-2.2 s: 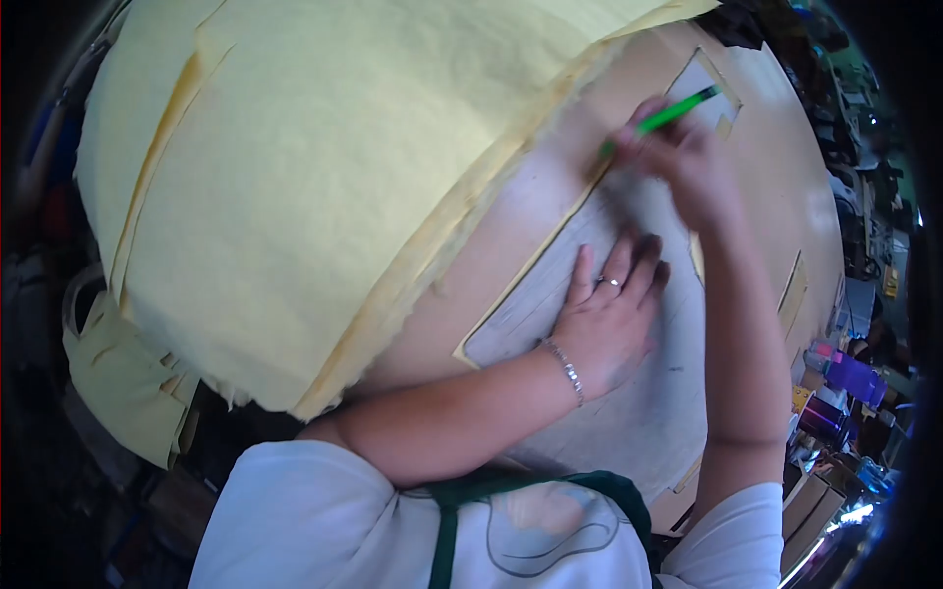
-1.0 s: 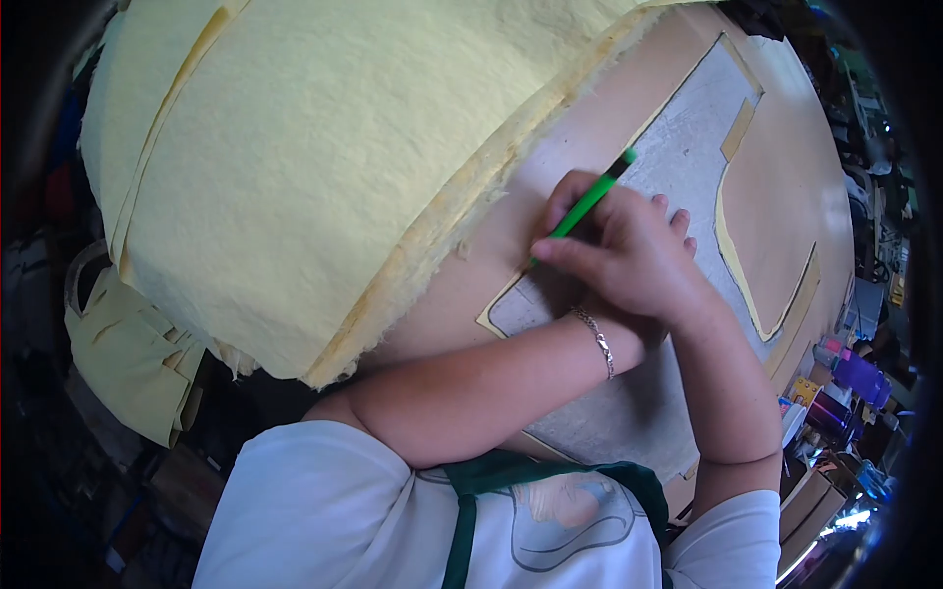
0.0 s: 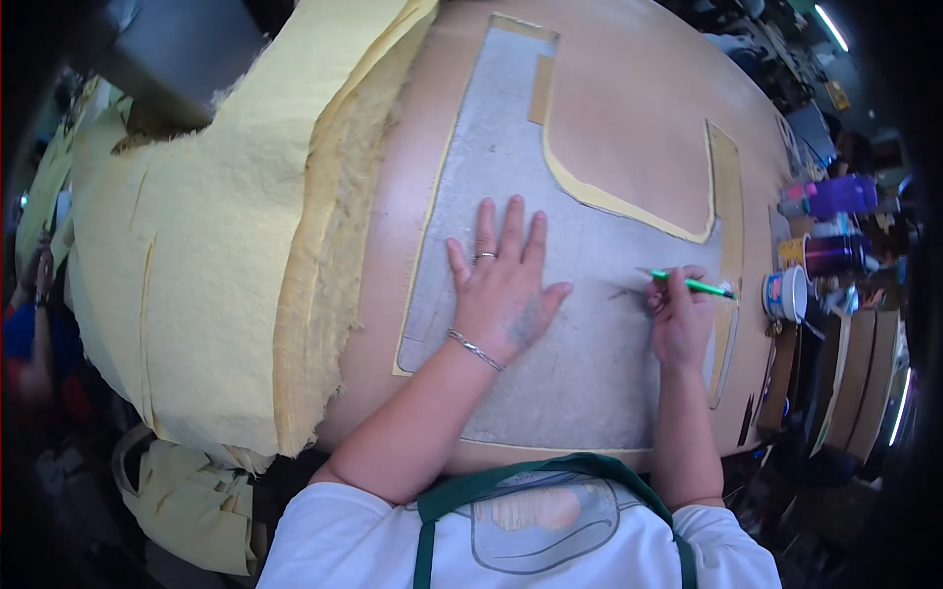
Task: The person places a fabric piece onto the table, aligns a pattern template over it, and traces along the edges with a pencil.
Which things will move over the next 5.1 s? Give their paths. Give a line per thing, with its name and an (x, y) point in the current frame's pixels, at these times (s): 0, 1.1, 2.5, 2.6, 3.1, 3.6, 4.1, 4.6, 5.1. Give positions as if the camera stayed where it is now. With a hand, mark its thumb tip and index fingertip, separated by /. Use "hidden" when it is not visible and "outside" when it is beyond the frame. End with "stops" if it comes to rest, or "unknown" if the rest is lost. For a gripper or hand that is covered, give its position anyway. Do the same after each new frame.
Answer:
green pencil: (690, 284) (632, 60) (597, 40) (600, 42) (574, 110) (584, 36) (627, 194) (744, 216) (733, 107)
left hand: (562, 286)/(535, 217) (553, 55)/(535, 34) (539, 56)/(533, 36) (541, 55)/(534, 35) unknown
right hand: (676, 270)/(678, 274) (609, 51)/(605, 56) (572, 36)/(580, 42) (573, 35)/(581, 42) (552, 109)/(563, 107) (563, 45)/(569, 42) (609, 202)/(618, 193) (726, 219)/(728, 218) (721, 103)/(721, 105)

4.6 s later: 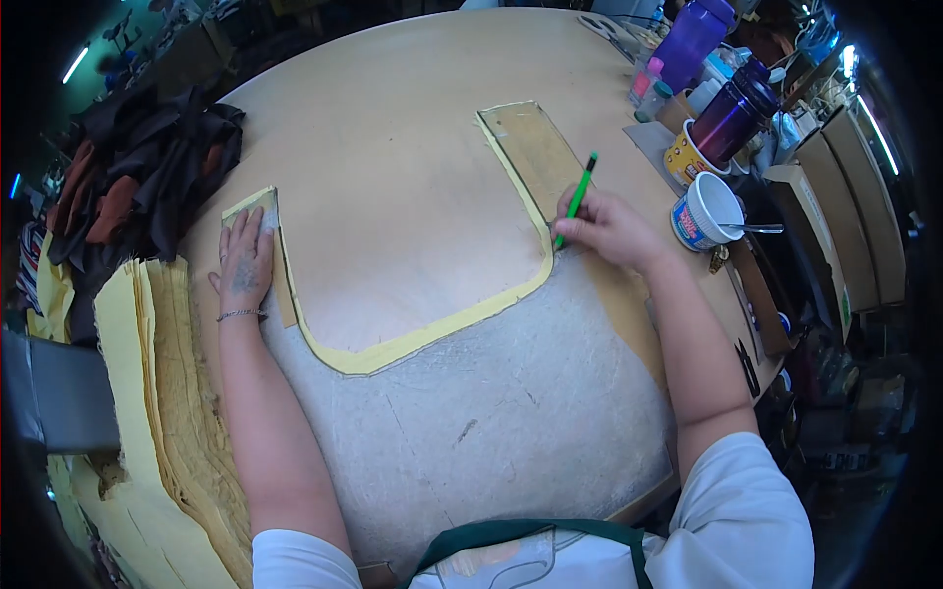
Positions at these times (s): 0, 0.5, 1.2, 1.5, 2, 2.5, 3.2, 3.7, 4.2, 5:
green pencil: (576, 200) (491, 72) (280, 210) (334, 370) (561, 180) (531, 73) (521, 71) (613, 104) (651, 193) (667, 240)
left hand: (267, 234)/(256, 212) (268, 233)/(256, 212) (265, 235)/(257, 213) (266, 235)/(256, 211) (269, 231)/(256, 212) (267, 233)/(255, 210) (530, 168)/(501, 133) (536, 174)/(504, 133) (559, 304)/(550, 261) (573, 389)/(560, 346)
right hand: (555, 227)/(559, 221) (475, 83)/(478, 82) (266, 233)/(274, 223) (326, 383)/(321, 375) (550, 206)/(549, 199) (502, 74)/(506, 74) (498, 83)/(509, 83) (587, 93)/(585, 98) (628, 191)/(627, 195) (662, 233)/(659, 226)

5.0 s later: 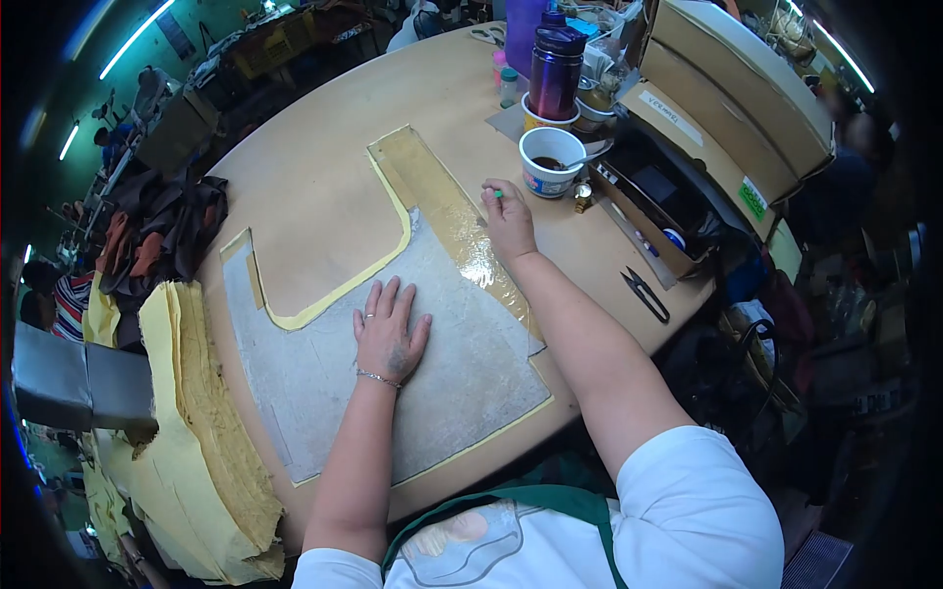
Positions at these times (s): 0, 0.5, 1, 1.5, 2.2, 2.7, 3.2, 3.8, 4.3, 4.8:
green pencil: (497, 194) (556, 286) (679, 229) (670, 218) (692, 245) (542, 293) (460, 125) (441, 118) stops
right hand: (486, 191)/(488, 186) (546, 246)/(554, 240) (655, 226)/(679, 198) (648, 218)/(676, 188) (660, 233)/(691, 199) (512, 270)/(518, 255) (435, 129)/(443, 127) (421, 128)/(430, 127) (429, 140)/(435, 137) (431, 145)/(437, 140)

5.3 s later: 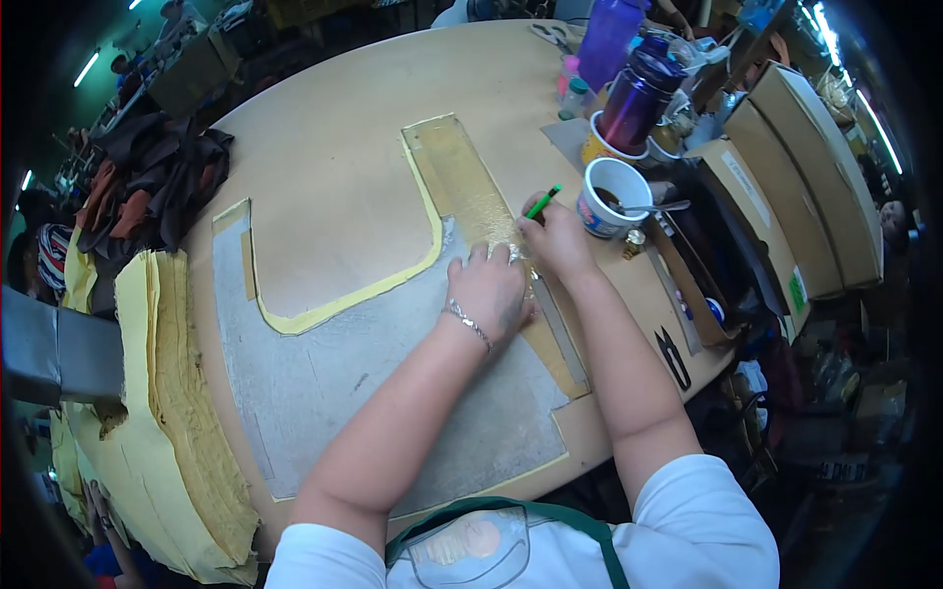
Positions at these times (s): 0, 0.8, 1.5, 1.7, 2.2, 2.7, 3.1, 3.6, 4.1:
green pencil: (541, 203) (546, 228) (589, 311) (596, 327) (593, 320) (612, 346) (606, 293) (606, 324) (590, 300)
left hand: (526, 306)/(508, 267) (535, 349)/(517, 281) (572, 396)/(558, 342) (570, 397)/(557, 344) (570, 397)/(556, 343) (570, 397)/(553, 345) (568, 381)/(548, 324) (567, 371)/(539, 302) (572, 381)/(538, 302)
right hand: (522, 220)/(528, 214) (533, 248)/(540, 240) (570, 320)/(577, 316) (576, 333)/(582, 328) (574, 332)/(580, 323) (592, 358)/(599, 352) (578, 294)/(581, 290) (577, 325)/(583, 322) (569, 309)/(575, 306)

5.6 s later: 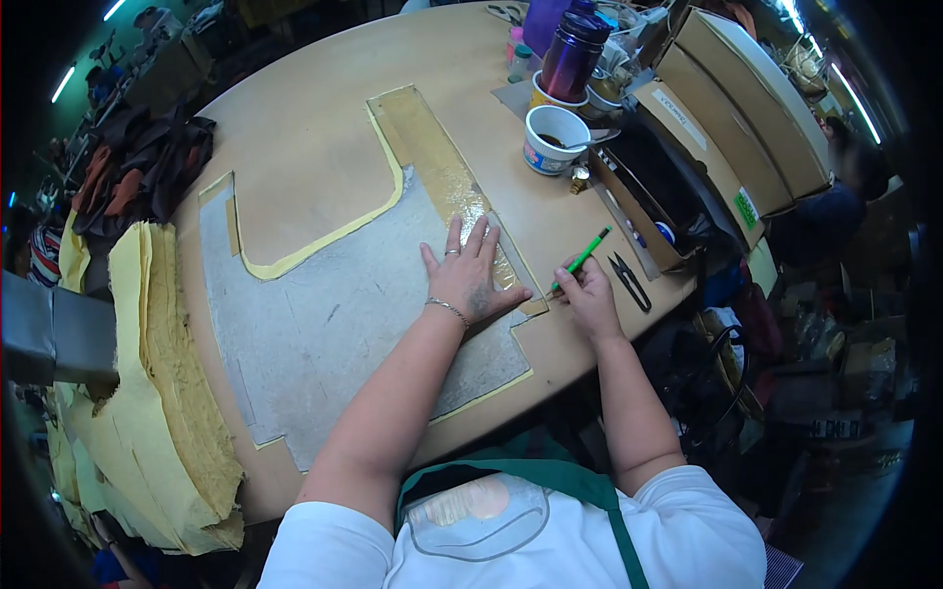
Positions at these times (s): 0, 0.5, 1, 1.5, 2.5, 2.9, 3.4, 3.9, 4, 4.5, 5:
green pencil: (579, 261) (567, 252) (530, 206) (539, 232) (469, 126) (583, 310) (542, 237) (558, 257) (565, 281) (563, 261) (565, 238)
gray U-shaped pattern template: (357, 305) (357, 305) (357, 305) (357, 305) (357, 305) (357, 305) (357, 305) (366, 327) (379, 334) (402, 325) (409, 318)
yellow U-shaped fabric piece: (327, 240) (327, 240) (327, 240) (327, 240) (327, 240) (327, 240) (327, 240) (327, 240) (327, 240) (354, 249) (350, 249)
right hand: (557, 271)/(560, 270) (547, 268)/(552, 266) (515, 234)/(523, 233) (523, 250)/(531, 249) (456, 140)/(464, 138) (559, 309)/(562, 304) (541, 262)/(538, 258) (533, 283)/(542, 266) (548, 299)/(556, 280) (546, 287)/(569, 268) (538, 265)/(571, 258)

